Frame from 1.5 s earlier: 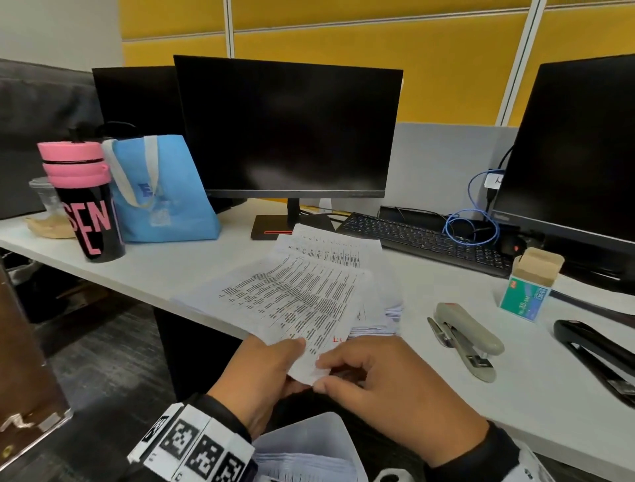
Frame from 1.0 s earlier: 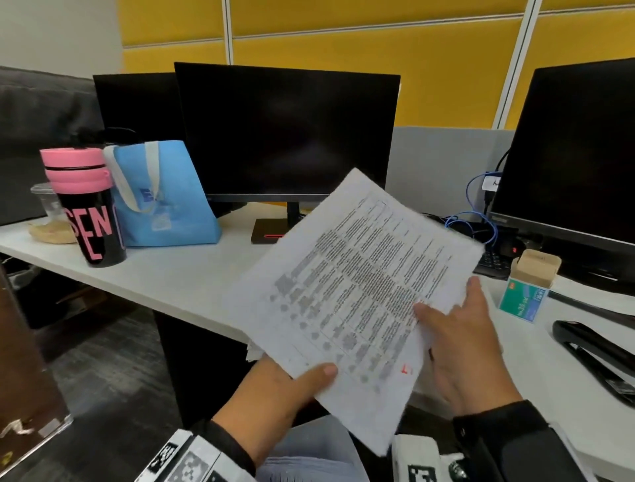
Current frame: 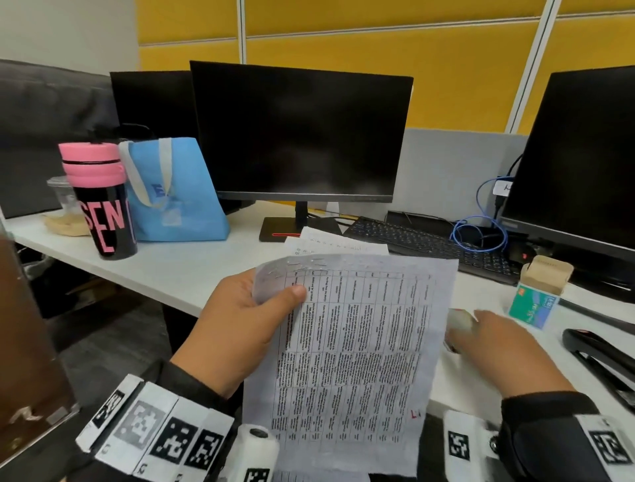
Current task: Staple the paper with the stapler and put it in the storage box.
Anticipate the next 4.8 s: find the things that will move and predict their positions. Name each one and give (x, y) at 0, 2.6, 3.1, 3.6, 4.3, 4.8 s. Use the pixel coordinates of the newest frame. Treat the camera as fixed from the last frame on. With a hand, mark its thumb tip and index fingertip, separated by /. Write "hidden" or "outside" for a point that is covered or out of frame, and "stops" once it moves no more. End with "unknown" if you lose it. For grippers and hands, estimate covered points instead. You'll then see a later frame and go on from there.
grey stapler: (459, 323) (482, 254) (502, 252) (522, 249) (476, 245) (492, 256)
printed sheets with red mark: (347, 363) (393, 388) (396, 393) (390, 385) (381, 383) (352, 408)
left hand: (298, 289)/(313, 275) (371, 321)/(379, 324) (342, 363)/(355, 371) (359, 317)/(373, 272) (367, 321)/(379, 280) (326, 348)/(352, 341)
right hand: (448, 328)/(467, 325) (472, 219)/(440, 231) unknown

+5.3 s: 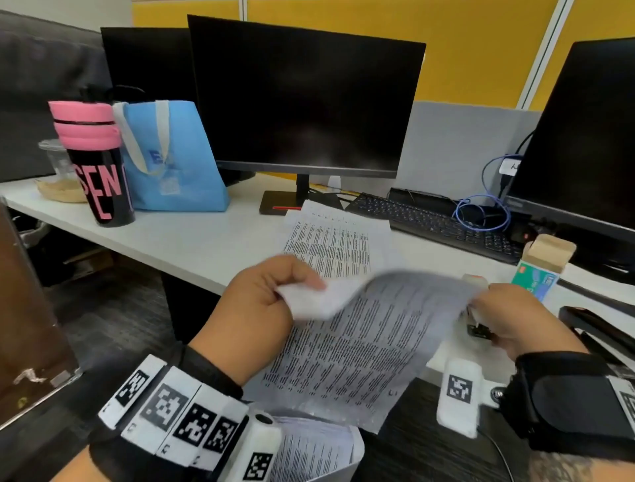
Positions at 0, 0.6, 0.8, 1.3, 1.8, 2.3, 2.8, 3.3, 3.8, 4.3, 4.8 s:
grey stapler: (478, 306) (455, 312) stops
printed sheets with red mark: (357, 343) (292, 357) (284, 378) (290, 430) (292, 456) stops
printed sheets: (332, 248) (332, 248) (332, 248) (332, 248) (332, 248) (332, 248) (332, 248) (332, 248) (328, 250) (326, 251) (341, 314)
left hand: (315, 302)/(323, 298) (269, 297)/(277, 297) (258, 325)/(266, 324) (259, 397)/(266, 404) (259, 451)/(255, 461) (257, 430)/(272, 384) (298, 329)/(296, 341) (299, 319)/(300, 332) (296, 319)/(298, 332) (291, 316)/(292, 331) (276, 291)/(279, 298)
right hand: (467, 307)/(470, 309) (357, 305)/(337, 284) (356, 327)/(343, 330) (352, 384)/(337, 388) (356, 430)/(351, 431) (354, 420)/(332, 400) (328, 315)/(312, 304) (373, 285)/(365, 282) (402, 264)/(392, 267) (361, 287)/(355, 275) (409, 306)/(394, 304)

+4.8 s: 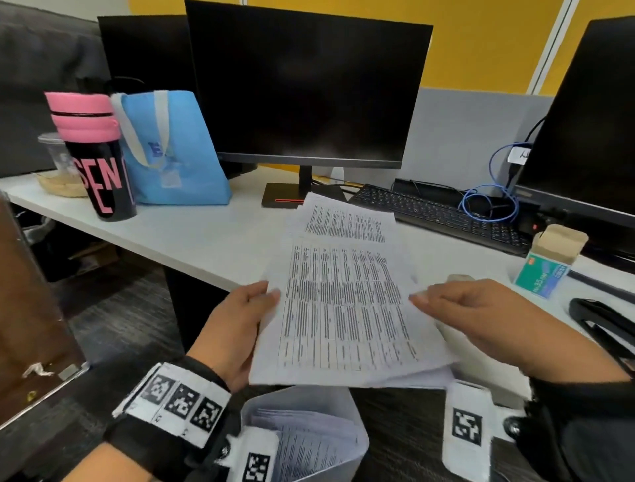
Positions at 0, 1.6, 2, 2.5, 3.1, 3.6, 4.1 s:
grey stapler: (460, 279) (485, 223) (462, 241) (462, 233) (471, 229) (479, 225) (475, 224)
printed sheets: (345, 308) (360, 369) (371, 371) (384, 376) (381, 372) stops
left hand: (278, 285)/(282, 292) (354, 294)/(363, 286) (363, 303)/(384, 296) (371, 333)/(391, 308) unknown
right hand: (416, 299)/(399, 298) (456, 203)/(440, 207) (455, 203)/(411, 228) (435, 198)/(406, 224) unknown

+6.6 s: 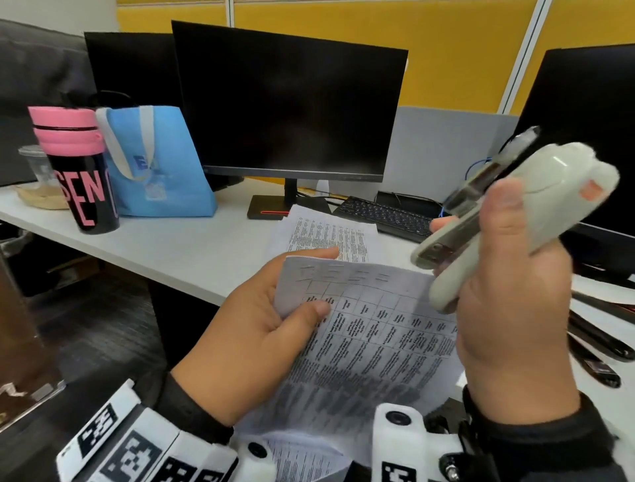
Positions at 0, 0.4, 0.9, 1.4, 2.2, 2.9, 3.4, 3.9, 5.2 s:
grey stapler: (516, 217) (445, 224) (425, 225) (500, 233) (440, 297) (415, 317) stops
printed sheets: (357, 358) (357, 365) (361, 365) (357, 372) (312, 361) (276, 388) (283, 402) (289, 423) (285, 436)
left hand: (324, 301)/(340, 257) (338, 308)/(358, 273) (346, 317)/(366, 283) (318, 360)/(315, 359) (273, 297)/(283, 287) (246, 327)/(251, 314) (242, 373)/(237, 374) (252, 384)/(246, 386) (242, 383)/(255, 380)
right hand: (487, 185)/(455, 206) (437, 194)/(405, 210) (402, 207)/(394, 227) (520, 184)/(484, 206) (438, 301)/(446, 304) (355, 340)/(331, 335) (344, 372)/(330, 368) (345, 380)/(336, 377) (341, 389)/(330, 383)

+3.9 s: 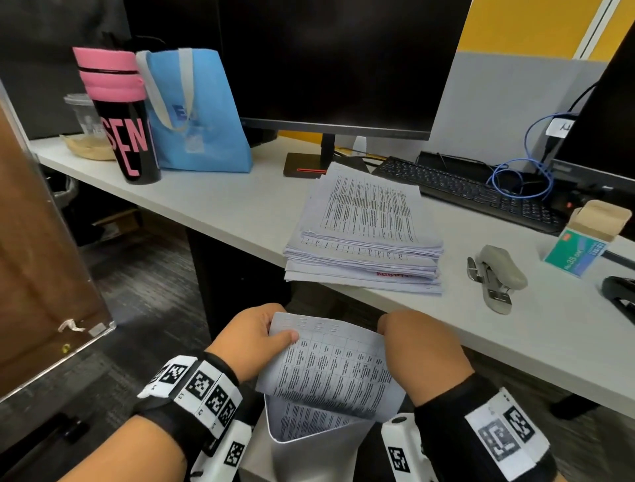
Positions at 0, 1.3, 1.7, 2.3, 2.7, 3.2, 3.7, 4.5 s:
printed sheets: (332, 370) (326, 382) (323, 396) (325, 410) stops
left hand: (294, 333)/(289, 334) (283, 332)/(295, 330) (276, 363)/(296, 344) (324, 308)/(324, 314) (344, 296)/(334, 250) (345, 279)/(333, 256) (308, 220)/(300, 218) (305, 239)/(303, 238)
right hand: (388, 336)/(377, 332) (381, 345)/(369, 339) (379, 370)/(355, 354) (349, 297)/(336, 287) (425, 254)/(418, 227) (424, 249)/(411, 247) (430, 252)/(415, 255) (447, 279)/(431, 280)

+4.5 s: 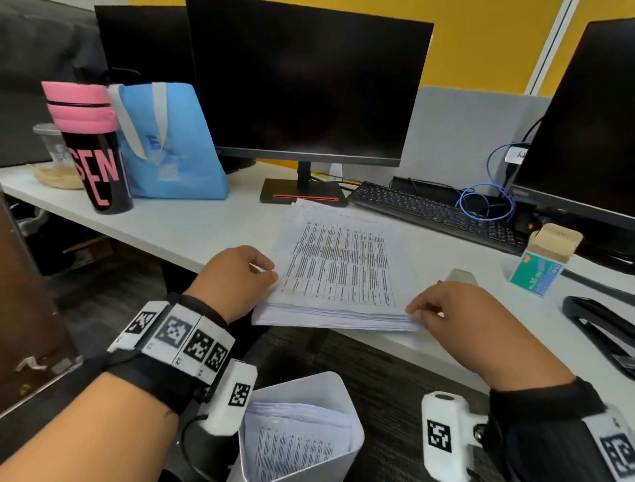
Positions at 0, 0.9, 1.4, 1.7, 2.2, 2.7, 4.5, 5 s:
grey stapler: (462, 278) (462, 278) (462, 278) (462, 278) (462, 278) (462, 278) (479, 228) hidden
printed sheets: (339, 260) (365, 223) (357, 316) (359, 327) (368, 310) (332, 350) (386, 360) hidden
stack of printed papers: (339, 272) (346, 231) stops
left hand: (276, 269)/(273, 268) (282, 244)/(260, 222) (281, 280)/(271, 257) (290, 310)/(277, 281) (292, 265)/(263, 258) (297, 264)/(296, 262) (392, 315)/(392, 283) unknown
right hand: (414, 306)/(400, 307) (443, 255)/(436, 262) (431, 288)/(429, 303) (414, 306)/(446, 274) (436, 302)/(433, 237) (461, 249)/(466, 251) (446, 208)/(423, 228) unknown

